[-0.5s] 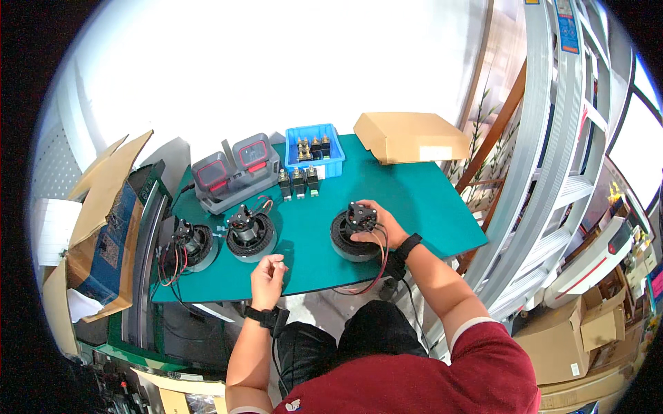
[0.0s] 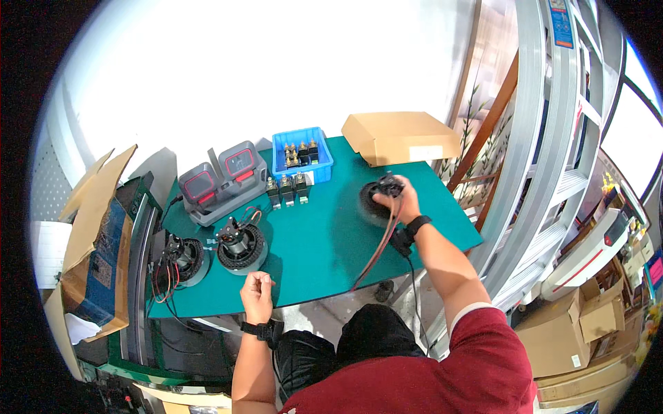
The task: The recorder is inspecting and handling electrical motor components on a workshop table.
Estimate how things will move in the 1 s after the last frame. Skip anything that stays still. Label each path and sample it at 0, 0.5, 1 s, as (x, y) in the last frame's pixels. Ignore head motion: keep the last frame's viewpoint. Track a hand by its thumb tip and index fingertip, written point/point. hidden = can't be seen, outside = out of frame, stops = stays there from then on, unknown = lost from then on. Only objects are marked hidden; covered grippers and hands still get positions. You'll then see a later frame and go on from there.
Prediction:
black round motor with red wires: (381, 201) (419, 182) (422, 179)
right hand: (375, 198)/(388, 178) (414, 177)/(434, 167) (422, 178)/(438, 160)

